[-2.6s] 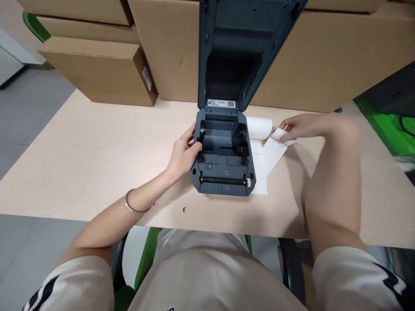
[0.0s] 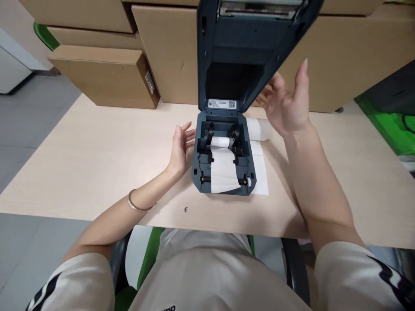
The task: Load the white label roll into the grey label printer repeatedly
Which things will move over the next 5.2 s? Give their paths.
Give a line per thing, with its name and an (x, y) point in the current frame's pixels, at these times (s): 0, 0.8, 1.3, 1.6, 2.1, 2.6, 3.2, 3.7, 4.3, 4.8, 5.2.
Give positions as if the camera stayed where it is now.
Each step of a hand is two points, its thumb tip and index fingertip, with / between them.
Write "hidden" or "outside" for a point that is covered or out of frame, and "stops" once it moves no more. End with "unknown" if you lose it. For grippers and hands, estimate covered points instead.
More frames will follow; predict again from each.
grey label printer: (224, 130) (226, 148) (226, 131) (224, 129) (223, 125) (223, 126) (223, 133) (222, 132) (222, 131) (222, 112) (223, 117)
large white label roll: (257, 130) (257, 130) (257, 130) (257, 130) (257, 130) (257, 130) (257, 130) (262, 138) (272, 157) (224, 128) (219, 134)
small white paper roll: (220, 142) (220, 142) (220, 142) (220, 142) (219, 141) (220, 142) (274, 141) stops
left hand: (176, 119)/(194, 122) (200, 136)/(201, 122) (204, 134)/(202, 122) (212, 141)/(200, 125) (207, 146)/(197, 120) (205, 145)/(196, 119) (202, 147)/(201, 123) stops
right hand: (305, 56)/(247, 64) (240, 149)/(232, 101) (255, 115)/(252, 94) (253, 88)/(253, 86) (223, 131)/(216, 128) (223, 144)/(218, 145) (273, 146)/(274, 142) unknown

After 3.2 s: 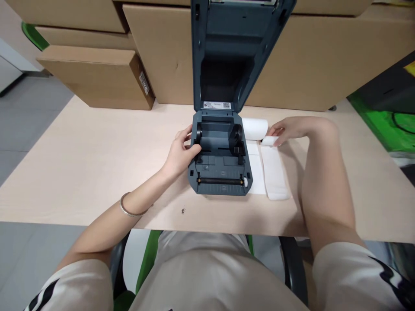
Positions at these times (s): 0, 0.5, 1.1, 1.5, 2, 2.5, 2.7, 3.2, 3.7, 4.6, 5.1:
grey label printer: (219, 134) (219, 133) (218, 131) (218, 112) (219, 117) (218, 124) (218, 124) (219, 123) (225, 146) (223, 148) (229, 138)
large white label roll: (255, 129) (258, 138) (266, 158) (220, 129) (215, 134) (219, 138) stops
left hand: (198, 148)/(197, 124) (198, 148)/(195, 124) (196, 147)/(197, 122) (196, 146)/(196, 123) (197, 146)/(196, 123) (196, 147)/(196, 123) (198, 145)/(196, 124) (184, 128)/(198, 122) (169, 122)/(185, 117) unknown

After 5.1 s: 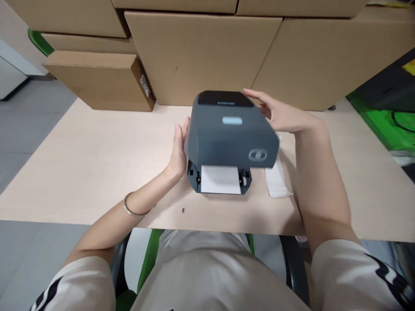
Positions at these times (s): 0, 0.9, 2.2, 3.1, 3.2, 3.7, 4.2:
grey label printer: (228, 138) (218, 121) (219, 136) (219, 134) (219, 134) (219, 133) (219, 125)
large white label roll: (220, 178) (215, 138) hidden (251, 125) stops
small white paper roll: (276, 177) (276, 177) (276, 177) (272, 140) (272, 136) (264, 131) (216, 135)
left hand: (182, 119)/(202, 116) (197, 146)/(198, 121) stops
right hand: (246, 135)/(239, 92) (214, 150)/(207, 128) unknown

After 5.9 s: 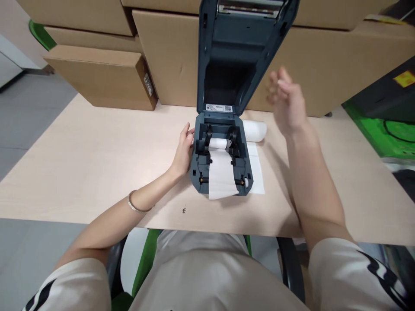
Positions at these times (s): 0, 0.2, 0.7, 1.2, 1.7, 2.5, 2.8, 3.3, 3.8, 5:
grey label printer: (220, 131) (221, 130) (225, 151) (229, 141) (221, 130) (221, 121) (221, 135) (222, 135) (222, 135) (221, 121)
large white label roll: (254, 131) (254, 131) (254, 131) (254, 131) (254, 131) (254, 131) (254, 131) (254, 131) (252, 129) (218, 133)
small white paper roll: (219, 143) (219, 143) (219, 143) (219, 143) (219, 143) (215, 138) (260, 121) (269, 133) (274, 140) (274, 140)
left hand: (192, 131)/(191, 121) (187, 129)/(190, 121) (182, 127)/(190, 120) (197, 132)/(200, 125) (210, 143)/(201, 123) (204, 144)/(204, 126) (200, 146)/(202, 122) stops
right hand: (278, 78)/(268, 63) (276, 84)/(254, 64) (242, 153)/(232, 111) (257, 132)/(246, 97) (248, 93)/(242, 81) (225, 143)/(217, 143) (258, 134)/(255, 123) unknown

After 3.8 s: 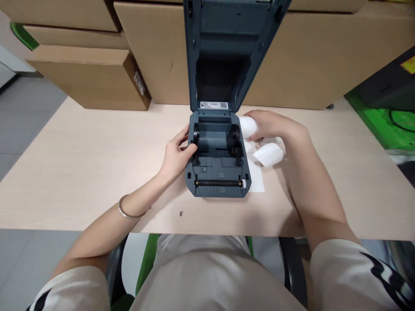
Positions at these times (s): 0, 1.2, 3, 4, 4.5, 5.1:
grey label printer: (217, 134) (216, 119) (217, 122) (221, 149) (220, 149) (222, 125)
large white label roll: (248, 127) (212, 132) (216, 138) stops
left hand: (195, 146)/(197, 120) (195, 146)/(195, 122) (171, 124)/(188, 123) (188, 138)/(193, 124) unknown
right hand: (247, 139)/(240, 125) (216, 142)/(209, 122) (280, 56)/(239, 76) (249, 145)/(233, 98) (244, 149)/(230, 96) (250, 89)/(234, 93)

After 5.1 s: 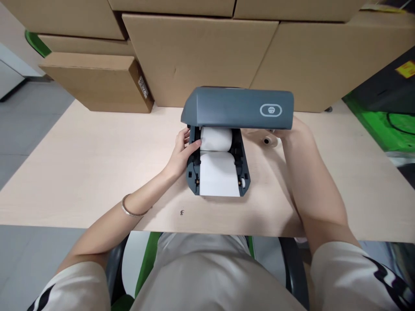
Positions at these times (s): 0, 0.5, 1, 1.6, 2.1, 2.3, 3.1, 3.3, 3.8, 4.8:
grey label printer: (222, 127) (224, 138) (219, 124) (217, 124) (216, 121) (216, 121) (217, 134) stops
large white label roll: (216, 139) (216, 139) (216, 139) (216, 139) (214, 138) (213, 139) (233, 137) (239, 136) (252, 135) (252, 135)
small white paper roll: (270, 140) (270, 140) (270, 140) (270, 140) (270, 140) (270, 140) (270, 140) (270, 140) (270, 140) (284, 113)
left hand: (199, 140)/(194, 129) (196, 136)/(197, 137) (199, 146)/(195, 128) (196, 149)/(193, 124) (195, 149)/(195, 125) stops

